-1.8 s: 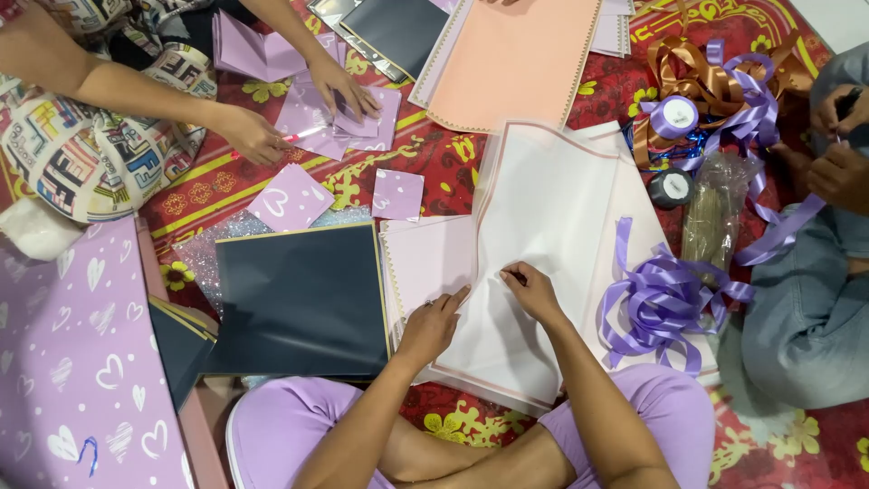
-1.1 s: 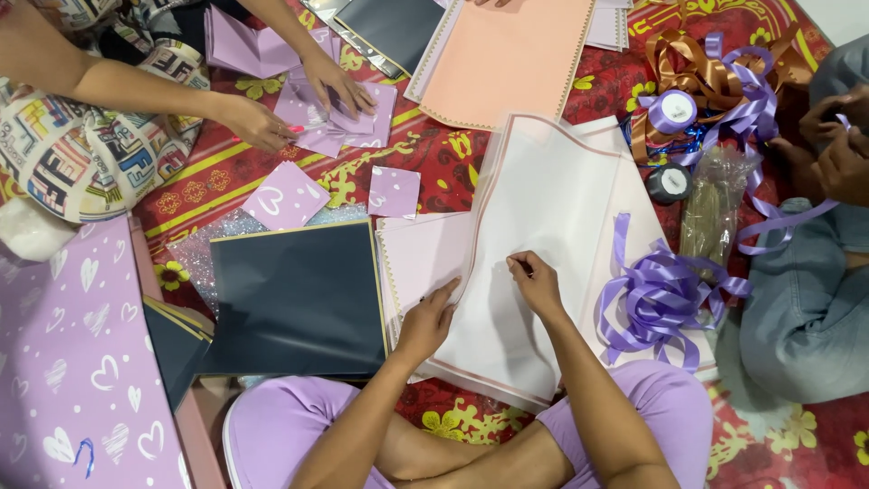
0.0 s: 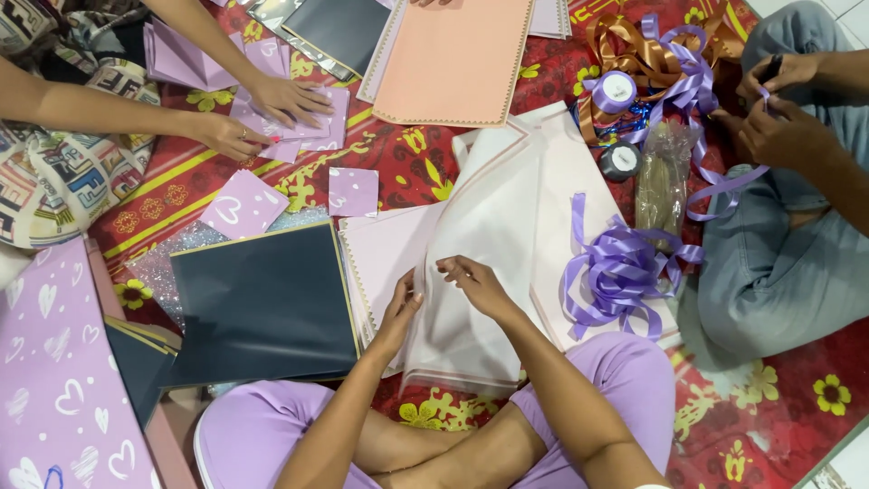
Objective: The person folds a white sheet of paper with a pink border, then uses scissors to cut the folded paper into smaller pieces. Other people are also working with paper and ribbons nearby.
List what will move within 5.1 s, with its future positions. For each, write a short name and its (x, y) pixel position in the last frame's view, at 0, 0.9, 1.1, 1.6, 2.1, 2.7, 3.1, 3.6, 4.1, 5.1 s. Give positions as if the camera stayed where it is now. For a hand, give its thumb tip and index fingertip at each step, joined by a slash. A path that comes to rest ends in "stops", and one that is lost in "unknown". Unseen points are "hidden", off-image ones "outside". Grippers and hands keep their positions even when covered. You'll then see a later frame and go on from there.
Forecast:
white paper sheet with pink border: (475, 258) (470, 267) (466, 274) stops
left hand: (419, 292)/(414, 269) (397, 293)/(386, 271) (395, 298)/(386, 282) (398, 300)/(391, 285) (397, 306)/(391, 289) (387, 288)/(391, 287) (396, 297)/(391, 284) (389, 287)/(392, 291) stops
right hand: (447, 260)/(440, 266) (539, 236)/(541, 230) (536, 255)/(542, 250) (524, 253)/(532, 254) (526, 252)/(533, 254) (526, 244)/(531, 247) (532, 242)/(535, 242) stops

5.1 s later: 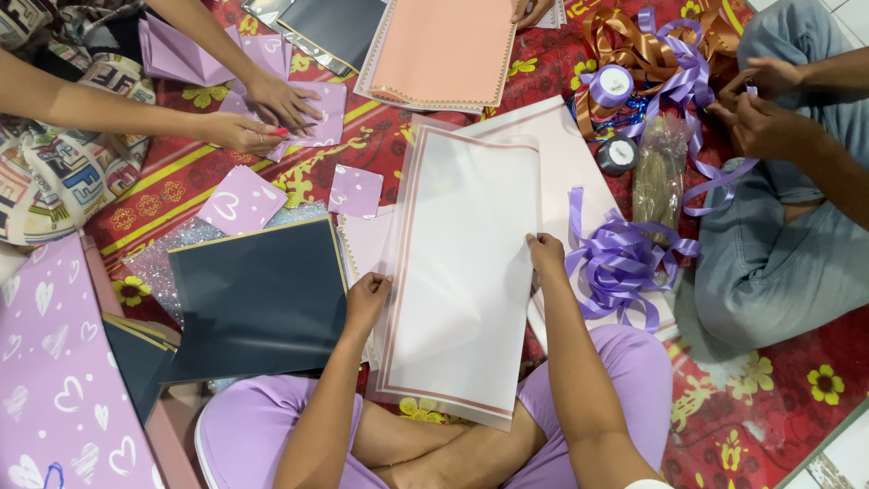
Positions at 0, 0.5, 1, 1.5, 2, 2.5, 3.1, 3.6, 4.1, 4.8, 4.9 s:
white paper sheet with pink border: (460, 272) (461, 272) (459, 270) (456, 270) (456, 270) (460, 271) (446, 287) (432, 247) (445, 185) (447, 259) (447, 257)
left hand: (389, 281)/(388, 284) (390, 280)/(389, 283) (389, 279)/(388, 283) (389, 281)/(388, 282) (389, 280)/(387, 281) (392, 282)/(392, 278) (368, 264)/(375, 270) (346, 171)/(347, 169) (373, 273)/(372, 268) (380, 282)/(382, 279) (380, 282)/(383, 280)
right hand: (532, 236)/(531, 238) (532, 237)/(530, 238) (530, 236)/(533, 237) (528, 246)/(532, 233) (524, 250)/(530, 235) (529, 247)/(533, 234) (510, 243)/(512, 229) (523, 182)/(542, 157) (567, 210)/(564, 189) (516, 255)/(519, 255) (517, 252)/(519, 252)

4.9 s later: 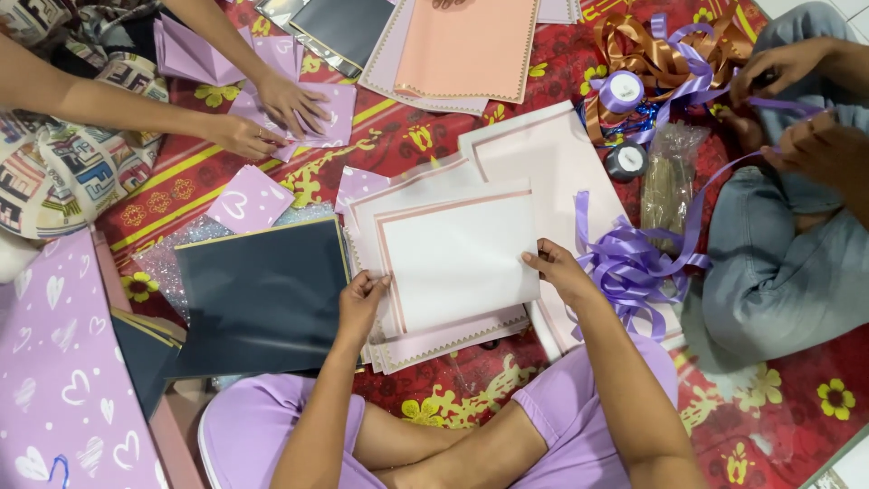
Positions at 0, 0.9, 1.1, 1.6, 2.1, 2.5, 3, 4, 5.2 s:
white paper sheet with pink border: (452, 258) (455, 255) (452, 256) (442, 263) (448, 260) (443, 258) (441, 255) (440, 252) (432, 241)
left hand: (385, 281)/(388, 279) (387, 279)/(385, 287) (381, 277)/(381, 288) (373, 277)/(371, 285) (379, 277)/(384, 279) (384, 283)/(372, 278) (384, 275)/(373, 276) (390, 282)/(373, 284) (375, 274)/(361, 268)
right hand: (522, 256)/(525, 256) (529, 251)/(530, 252) (524, 248)/(526, 253) (511, 257)/(513, 266) (516, 256)/(522, 259) (508, 241)/(514, 246) (506, 260)/(516, 265) (503, 254)/(513, 262) (506, 239)/(504, 240)

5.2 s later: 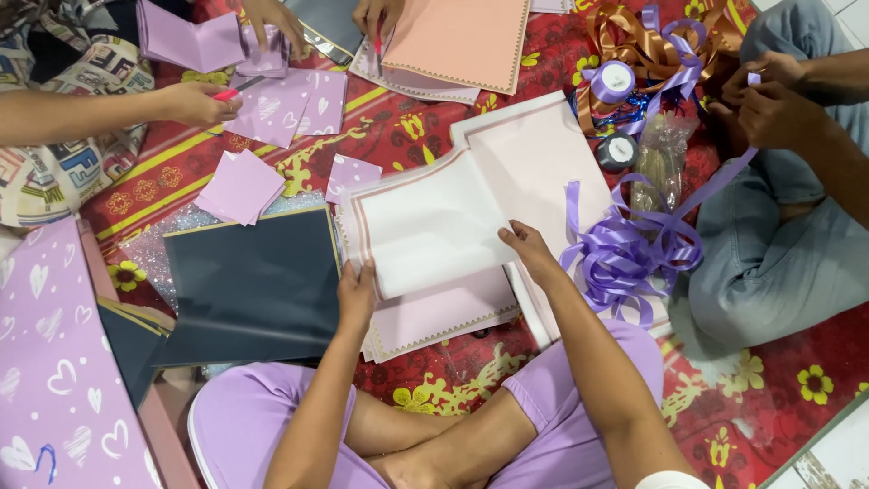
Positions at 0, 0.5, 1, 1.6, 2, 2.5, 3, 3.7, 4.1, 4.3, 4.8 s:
white paper sheet with pink border: (428, 228) (440, 262) (468, 241) (447, 231) (445, 219) (447, 213) (442, 218) (434, 225) stops
left hand: (370, 262)/(357, 256) (301, 230)/(347, 202) (394, 287)/(388, 265) (400, 271)/(391, 261) (391, 259)/(390, 255) (385, 260)/(391, 254) (381, 263)/(388, 265) (370, 272)/(361, 263) (368, 272)/(361, 262) (369, 265)/(356, 254) (359, 214)/(357, 218)
right hand: (502, 227)/(500, 228) (541, 224)/(541, 219) (575, 201)/(593, 166) (506, 215)/(516, 217) (501, 243)/(511, 233) (500, 239)/(511, 231) (507, 242)/(513, 245) (489, 247)/(490, 225) stops

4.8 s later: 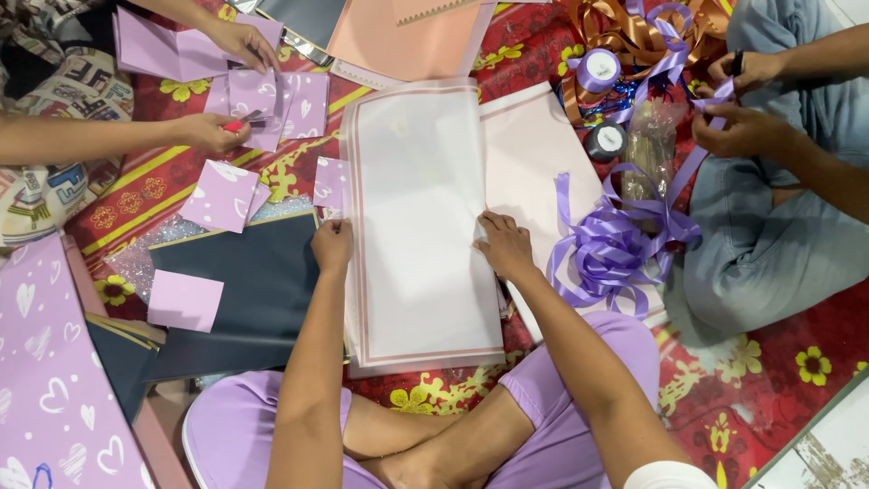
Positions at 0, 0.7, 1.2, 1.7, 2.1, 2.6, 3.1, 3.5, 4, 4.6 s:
white paper sheet with pink border: (421, 227) (421, 225) (417, 224) (416, 225) (420, 224) (409, 245) (416, 258) (432, 268) (420, 197) (422, 204)
left hand: (346, 220)/(344, 224) (348, 226)/(345, 225) (347, 225)/(343, 224) (346, 224)/(343, 223) (343, 222)/(343, 223) (301, 232)/(301, 243) (289, 266)/(296, 267) (337, 212)/(341, 191) (367, 265)/(399, 255) (391, 276)/(384, 266)
right hand: (477, 244)/(481, 220) (478, 221)/(482, 220) (475, 218)/(486, 215) (474, 220)/(484, 217) (489, 204)/(504, 203) (508, 222)/(512, 204) (545, 226)/(534, 225) (535, 185)/(530, 184) (518, 216)/(513, 221) (515, 219)/(512, 225)

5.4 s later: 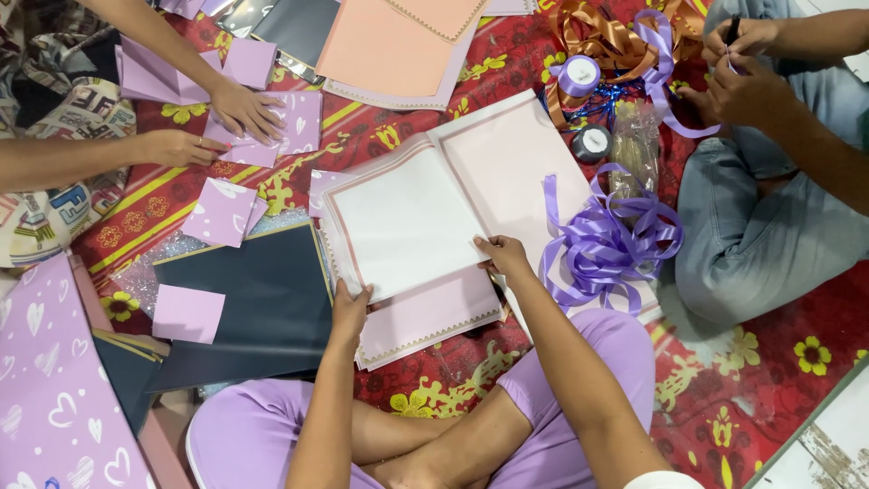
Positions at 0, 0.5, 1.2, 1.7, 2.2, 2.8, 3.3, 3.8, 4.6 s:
white paper sheet with pink border: (405, 221) (439, 245) (444, 241) (443, 239) (428, 248) stops
left hand: (369, 283)/(343, 276) (390, 304)/(372, 290) (392, 298)/(387, 290) (392, 290)/(378, 286) (377, 297)/(367, 288) (380, 298)/(372, 290) (381, 302)/(377, 298) (383, 303)/(358, 295) (431, 262)/(419, 238)
right hand: (477, 240)/(483, 246) (483, 253)/(499, 234) (402, 319)/(392, 289) (397, 319)/(394, 286) (449, 237)/(461, 211) stops

